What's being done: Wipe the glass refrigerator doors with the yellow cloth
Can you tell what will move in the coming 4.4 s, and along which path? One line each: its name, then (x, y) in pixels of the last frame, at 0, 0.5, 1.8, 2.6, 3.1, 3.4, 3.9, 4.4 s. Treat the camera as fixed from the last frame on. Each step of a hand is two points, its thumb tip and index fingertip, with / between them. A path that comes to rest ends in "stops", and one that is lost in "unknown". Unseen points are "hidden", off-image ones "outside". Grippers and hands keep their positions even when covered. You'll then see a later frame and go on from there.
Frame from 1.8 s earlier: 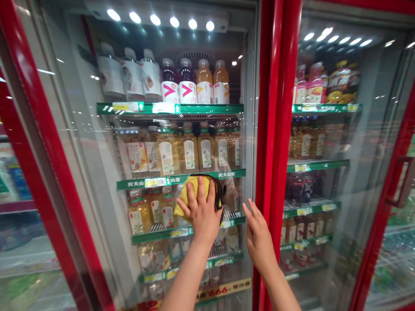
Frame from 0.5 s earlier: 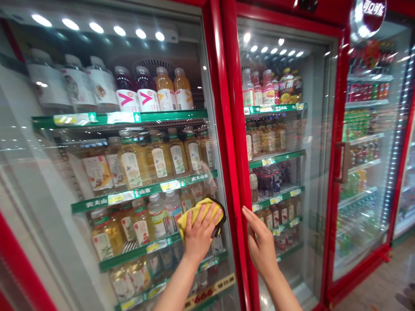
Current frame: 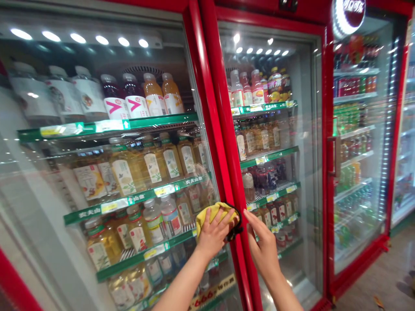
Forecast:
yellow cloth with black trim: (218, 222) (217, 213) (185, 185) (156, 224) (116, 235) (49, 253) (50, 273) outside
left hand: (228, 231)/(237, 216) (228, 224)/(233, 207) (198, 199)/(202, 178) (175, 230)/(174, 211) (146, 238)/(138, 216) (96, 240)/(65, 225) (96, 271)/(64, 250) (46, 274)/outside
right hand: (249, 227)/(242, 212) (246, 219)/(238, 204) (213, 206)/(203, 194) (193, 212)/(175, 199) (168, 223)/(145, 215) (159, 230)/(139, 223) (130, 250)/(103, 247) (108, 262)/(76, 259)

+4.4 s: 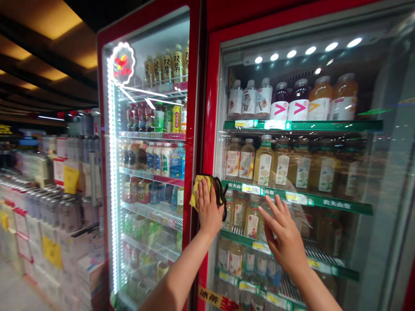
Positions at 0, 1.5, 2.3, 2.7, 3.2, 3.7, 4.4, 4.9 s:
yellow cloth with black trim: (207, 196) (240, 175) (246, 178) (231, 203) (220, 163) (242, 167) (244, 199) (259, 191)
left hand: (220, 202)/(212, 182) (246, 178)/(241, 158) (207, 212)/(206, 194) (201, 218)/(197, 201) (197, 214)/(192, 197) (207, 215)/(204, 196) (214, 214)/(211, 196) (224, 215)/(222, 197)
right hand: (268, 223)/(256, 207) (262, 189)/(254, 171) (228, 183)/(225, 168) (216, 217)/(205, 206) (203, 177)/(199, 166) (220, 185)/(220, 163) (228, 208)/(218, 197) (245, 201)/(237, 186)

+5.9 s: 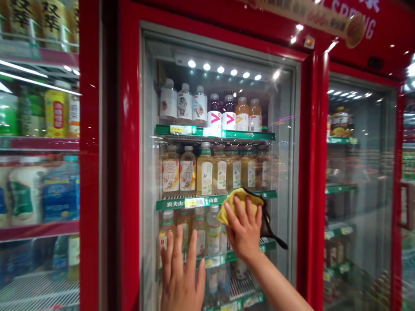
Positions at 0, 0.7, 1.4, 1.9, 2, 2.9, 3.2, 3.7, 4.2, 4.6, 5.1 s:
yellow cloth with black trim: (243, 212) (265, 180) (288, 184) (346, 200) (329, 196) (301, 193) (289, 162) (291, 173) (284, 167) (285, 176) (276, 177)
left hand: (198, 257)/(196, 233) (241, 246)/(237, 221) (265, 236)/(266, 211) (266, 215)/(272, 195) (264, 215)/(269, 195) (261, 217)/(265, 198) (262, 216)/(263, 198) (262, 217)/(265, 198) (244, 211)/(243, 190) (218, 215)/(217, 195) (215, 217)/(214, 198)
right hand: (229, 218)/(226, 200) (249, 193)/(246, 176) (278, 190)/(278, 173) (329, 211)/(336, 191) (313, 205)/(312, 187) (290, 200)/(282, 185) (282, 161)/(282, 146) (281, 172)/(286, 156) (273, 171)/(274, 153) (271, 179)/(272, 162) (267, 183)/(265, 172)

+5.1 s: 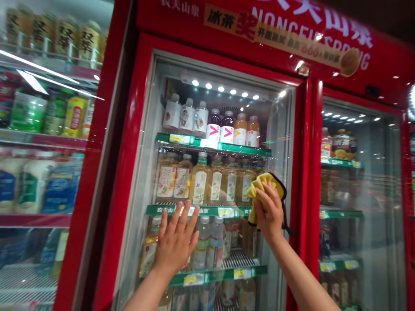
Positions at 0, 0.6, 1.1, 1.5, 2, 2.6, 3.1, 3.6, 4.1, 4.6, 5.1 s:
yellow cloth with black trim: (266, 195) (235, 189) (214, 182) (207, 184) (161, 176) (143, 161) (135, 163) (163, 131) (175, 151) (202, 156) (228, 160)
left hand: (200, 229)/(200, 209) (179, 235)/(175, 212) (160, 234)/(153, 212) (151, 239)/(149, 216) (134, 258)/(122, 232) (124, 259)/(116, 234) (129, 230)/(119, 206) (127, 207)/(109, 183) (141, 200)/(126, 177) (148, 202)/(140, 181) (171, 202)/(167, 183)
right hand: (256, 200)/(255, 189) (218, 194)/(219, 175) (199, 187)/(197, 169) (193, 192)/(187, 177) (148, 185)/(133, 171) (116, 171)/(113, 162) (111, 177)/(108, 161) (141, 135)/(141, 118) (163, 161)/(158, 144) (189, 160)/(186, 142) (217, 163)/(216, 147)

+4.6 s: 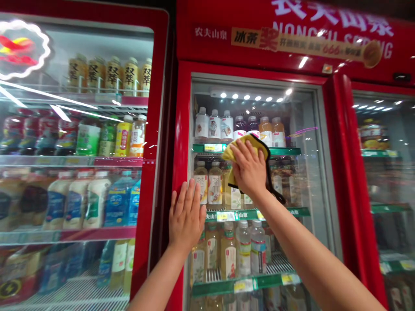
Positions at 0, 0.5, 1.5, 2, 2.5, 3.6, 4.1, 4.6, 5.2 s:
yellow cloth with black trim: (247, 158) (270, 160) (302, 155) (345, 192) (339, 165) (317, 164) (313, 151) (306, 153) (290, 142)
left hand: (203, 205)/(200, 185) (222, 204)/(224, 185) (273, 204)/(281, 184) (295, 213)/(302, 193) (300, 202)/(306, 183) (299, 200)/(298, 178) (297, 201)/(299, 179) (273, 201)/(277, 179) (233, 180)/(234, 157)
right hand: (234, 164)/(230, 147) (259, 164)/(255, 149) (291, 159)/(286, 144) (350, 196)/(342, 178) (326, 165)/(317, 154) (310, 166)/(299, 153) (302, 151)/(295, 139) (296, 156)/(287, 143) (279, 139)/(269, 131)

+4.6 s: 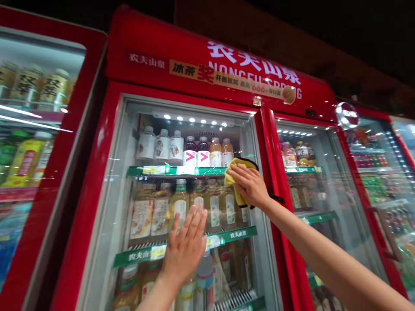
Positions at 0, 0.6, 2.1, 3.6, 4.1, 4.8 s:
yellow cloth with black trim: (241, 179) (227, 168) (144, 185) (109, 249) (163, 254) (205, 202)
left hand: (209, 233)/(209, 210) (163, 214)/(157, 191) (120, 244)/(105, 219) outside/(38, 282) (102, 298)/(94, 268) (157, 284)/(154, 256)
right hand: (233, 181)/(226, 169) (217, 165)/(209, 158) (130, 194)/(112, 191) (82, 283)/(57, 276) (148, 266)/(135, 247) (192, 210)/(188, 193)

